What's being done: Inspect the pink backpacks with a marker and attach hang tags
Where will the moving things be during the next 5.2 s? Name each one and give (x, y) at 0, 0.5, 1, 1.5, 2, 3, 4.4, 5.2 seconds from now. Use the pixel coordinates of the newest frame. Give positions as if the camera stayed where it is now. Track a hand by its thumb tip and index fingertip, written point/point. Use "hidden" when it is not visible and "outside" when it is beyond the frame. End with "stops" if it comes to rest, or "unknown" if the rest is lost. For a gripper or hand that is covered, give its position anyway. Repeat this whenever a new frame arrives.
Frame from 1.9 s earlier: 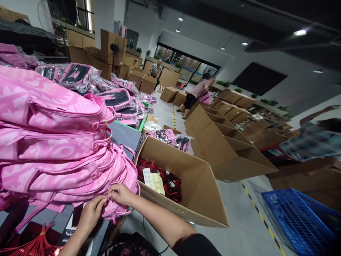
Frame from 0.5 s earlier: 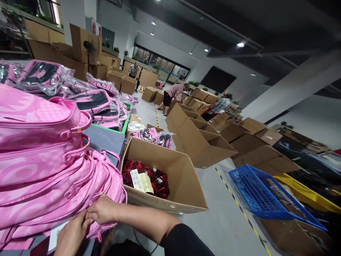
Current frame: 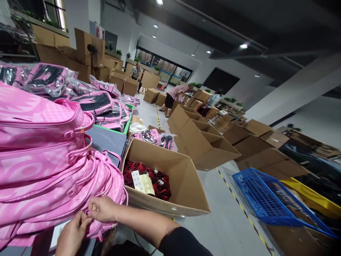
black hang tag with barcode: (55, 237) (55, 240) (56, 240) (52, 246) (52, 246) (50, 249) outside outside
left hand: (89, 217)/(86, 225) (92, 215)/(93, 218) (91, 218)/(91, 220) (90, 219)/(92, 219) (91, 218)/(92, 218) (88, 218)/(91, 213) outside outside
right hand: (91, 217)/(90, 212) (90, 215)/(91, 211) (89, 212)/(92, 211) (88, 211)/(92, 210) (88, 212)/(92, 211) (87, 211)/(92, 209) outside outside

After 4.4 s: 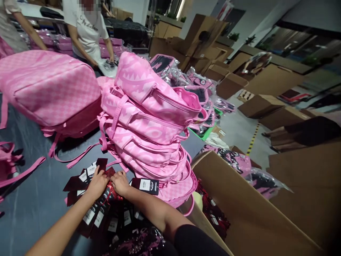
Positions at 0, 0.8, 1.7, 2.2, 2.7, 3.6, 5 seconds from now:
black hang tag with barcode: hidden (110, 169) (155, 185) (159, 193) (161, 189) (158, 184) (158, 186)
left hand: (105, 179)/(107, 183) (113, 169)/(114, 167) (161, 171)/(163, 172) (165, 181)/(164, 168) (166, 174)/(169, 171) (167, 170)/(169, 172) (163, 174)/(163, 178)
right hand: (111, 182)/(112, 181) (124, 178)/(121, 176) (174, 170)/(171, 170) (181, 165)/(179, 165) (177, 164)/(174, 166) (170, 167)/(171, 170) (166, 168)/(166, 167)

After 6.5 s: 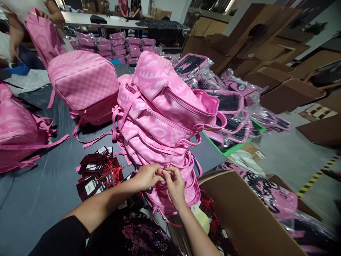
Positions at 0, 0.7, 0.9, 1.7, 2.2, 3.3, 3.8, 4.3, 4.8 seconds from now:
black hang tag with barcode: (149, 189) hidden hidden hidden (147, 182) stops
black hang tag with barcode: hidden hidden hidden hidden hidden hidden hidden (165, 156) (176, 156)
left hand: (162, 177)/(162, 176) (163, 176)/(165, 178) (164, 176)/(165, 177) (157, 175)/(159, 172) (111, 162)/(112, 164) (155, 144)/(157, 145) (174, 144)/(174, 145) (173, 153)/(178, 142) (181, 142)/(178, 143)
right hand: (164, 171)/(166, 170) (167, 173)/(169, 172) (167, 174)/(171, 172) (163, 172)/(167, 170) (127, 173)/(124, 169) (185, 146)/(187, 140) (189, 147)/(183, 141) (199, 142)/(196, 143) (193, 139)/(190, 140)

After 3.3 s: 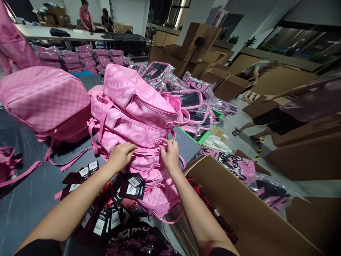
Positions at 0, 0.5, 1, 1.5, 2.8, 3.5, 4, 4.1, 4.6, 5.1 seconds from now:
black hang tag with barcode: hidden hidden (150, 157) (162, 153) (162, 158) (164, 157) (168, 159) (169, 159) (183, 156) (188, 154)
left hand: (135, 150)/(137, 149) (152, 145)/(153, 146) (152, 154)/(155, 143) (157, 143)/(155, 144) (161, 150)/(158, 150) (157, 149)/(155, 150) (156, 151)/(155, 151) (157, 150)/(156, 151) (161, 151)/(157, 152) (161, 150)/(158, 153)
right hand: (162, 145)/(163, 139) (165, 145)/(160, 141) (172, 139)/(170, 140) (166, 138)/(164, 139) (166, 148)/(160, 149) (162, 147)/(161, 151) (163, 149)/(162, 153) (163, 148)/(162, 152) (165, 147)/(166, 150) (166, 147)/(167, 149)

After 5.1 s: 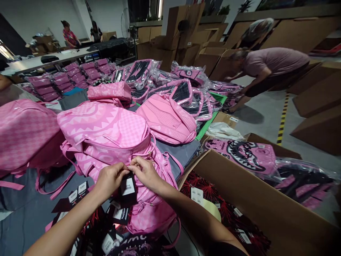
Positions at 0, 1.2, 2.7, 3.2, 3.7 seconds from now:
pink patterned backpack: (168, 119) (171, 118) hidden hidden (67, 132)
black hang tag with barcode: (127, 187) (135, 182) (138, 186) (124, 175) (135, 182)
left hand: (128, 170)/(127, 173) (130, 176)/(128, 181) (124, 178)/(130, 175) (96, 197)/(102, 189) (90, 203)/(91, 205)
right hand: (131, 166)/(131, 168) (193, 126)/(199, 126) unknown

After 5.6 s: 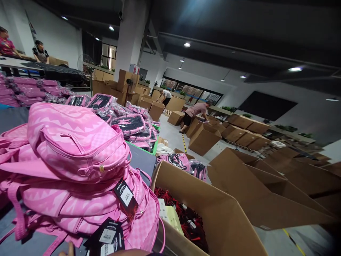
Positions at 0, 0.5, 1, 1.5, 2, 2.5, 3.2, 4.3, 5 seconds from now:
pink patterned backpack: (77, 142) (77, 142) (77, 142) (69, 148) (52, 152) stops
black hang tag with barcode: hidden hidden outside (35, 254) (59, 234) (82, 215) (70, 208) (78, 199) (81, 203)

